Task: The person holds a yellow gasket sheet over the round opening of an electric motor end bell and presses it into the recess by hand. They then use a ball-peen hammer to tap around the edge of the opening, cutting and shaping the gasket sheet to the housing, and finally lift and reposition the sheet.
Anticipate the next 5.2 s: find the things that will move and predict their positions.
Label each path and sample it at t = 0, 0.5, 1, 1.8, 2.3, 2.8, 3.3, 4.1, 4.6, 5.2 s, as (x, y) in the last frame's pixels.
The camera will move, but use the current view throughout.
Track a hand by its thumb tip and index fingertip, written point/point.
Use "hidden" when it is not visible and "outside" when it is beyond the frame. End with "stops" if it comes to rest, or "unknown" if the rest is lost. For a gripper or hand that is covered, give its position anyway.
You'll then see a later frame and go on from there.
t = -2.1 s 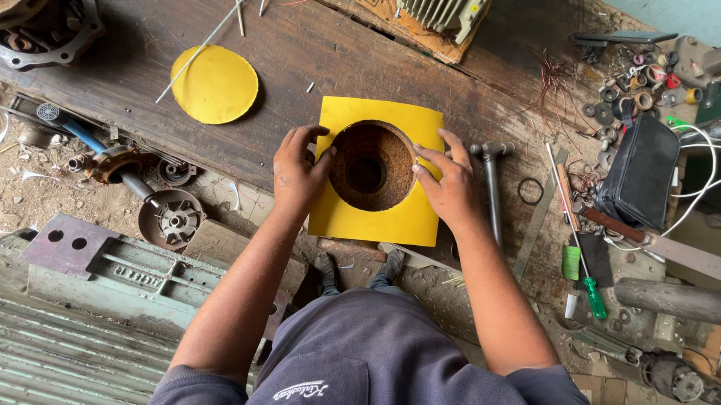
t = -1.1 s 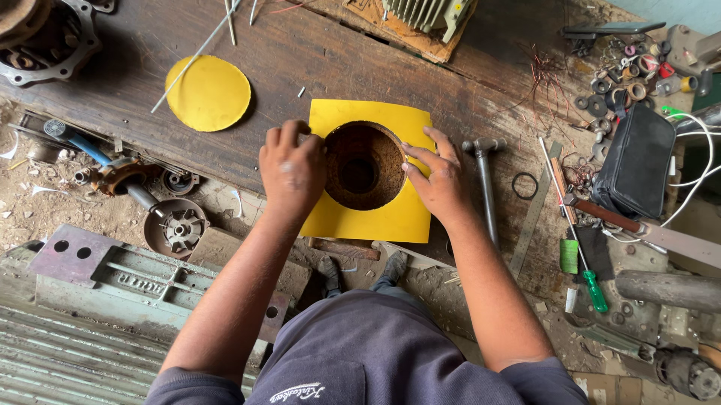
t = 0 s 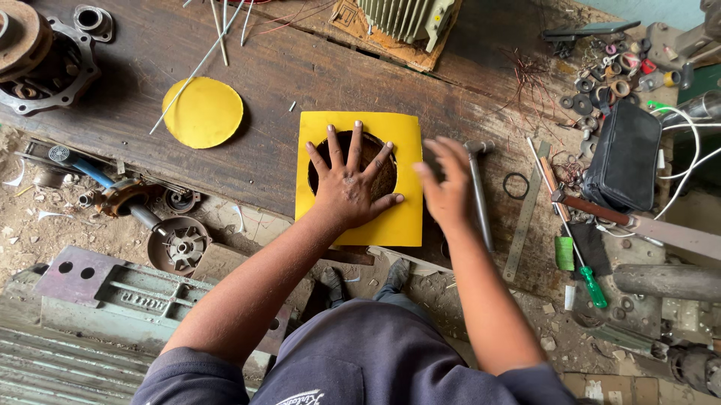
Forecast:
ball-peen hammer: (477, 182) (477, 179) (442, 200) (441, 202) (431, 201) (439, 201) (436, 199) (441, 190) (438, 197) (440, 189)
left hand: (402, 200)/(391, 143) (400, 196)/(390, 145) (402, 199)/(392, 146) (405, 201)/(397, 150) (395, 210)/(397, 173) (396, 208)/(397, 173) (397, 210)/(397, 174) (399, 207)/(400, 172) (398, 206)/(400, 165) (396, 207)/(398, 164)
right hand: (414, 158)/(424, 137) (463, 179)/(477, 163) (436, 206)/(438, 199) (436, 209)/(442, 198) (426, 208)/(432, 198) (433, 209)/(438, 198) (431, 207)/(436, 196) (437, 198)/(442, 187) (435, 204)/(444, 189) (435, 197)/(443, 183)

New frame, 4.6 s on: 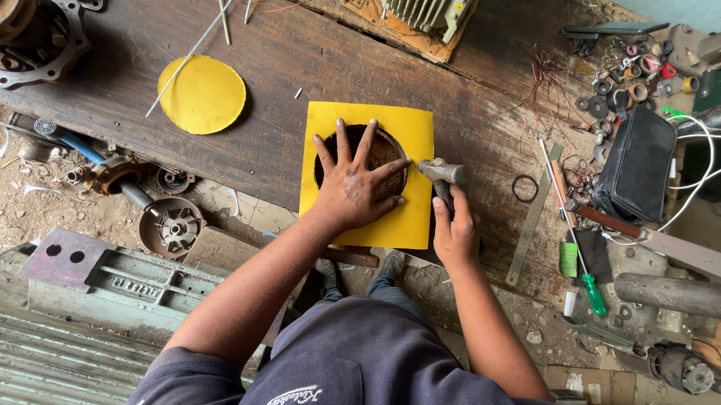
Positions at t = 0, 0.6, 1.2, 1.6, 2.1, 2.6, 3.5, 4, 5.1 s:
ball-peen hammer: (444, 195) (445, 187) (452, 170) (446, 153) (446, 142) (451, 140) (443, 145) (440, 150) (438, 137)
right hand: (439, 201)/(449, 186) (439, 194)/(447, 179) (448, 177)/(448, 165) (449, 157)/(447, 145) (447, 149)/(447, 133) (454, 149)/(451, 135) (443, 156)/(442, 141) (440, 161)/(439, 145) (439, 148)/(437, 129)

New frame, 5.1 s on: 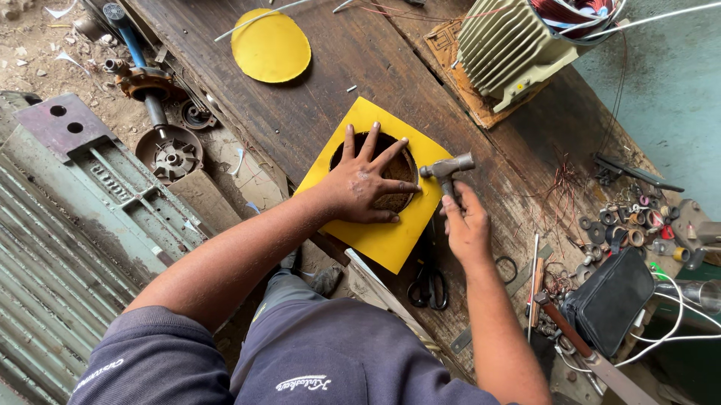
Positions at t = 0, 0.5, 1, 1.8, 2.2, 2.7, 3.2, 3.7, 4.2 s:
ball-peen hammer: (448, 190) (458, 190) (460, 202) (462, 209) (461, 209) (460, 208) (465, 195) stops
left hand: (396, 222)/(414, 188) (399, 223)/(420, 190) (403, 233)/(425, 198) (405, 233)/(427, 198) (403, 232)/(425, 198) (403, 234)/(427, 198) (405, 233)/(429, 184) stops
right hand: (445, 200)/(450, 184) (454, 199)/(460, 183) (457, 213)/(466, 197) (459, 220)/(468, 204) (457, 220)/(467, 205) (459, 216)/(468, 201) (461, 206)/(470, 189) stops

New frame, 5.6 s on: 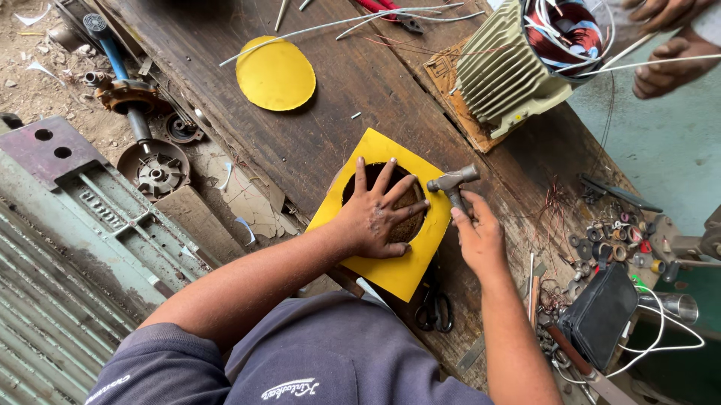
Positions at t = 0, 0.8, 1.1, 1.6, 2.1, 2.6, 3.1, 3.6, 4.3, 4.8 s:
ball-peen hammer: (456, 201) (456, 212) (452, 209) (456, 206) (454, 210) (452, 210) (458, 203) (453, 194) (460, 180) (455, 172)
right hand: (454, 213)/(459, 195) (451, 222)/(461, 209) (448, 219)/(458, 205) (451, 216)/(461, 202) (450, 221)/(461, 207) (448, 221)/(459, 208) (452, 215)/(463, 201) (453, 205)/(458, 187) (461, 189)/(462, 169) (457, 181)/(455, 163)

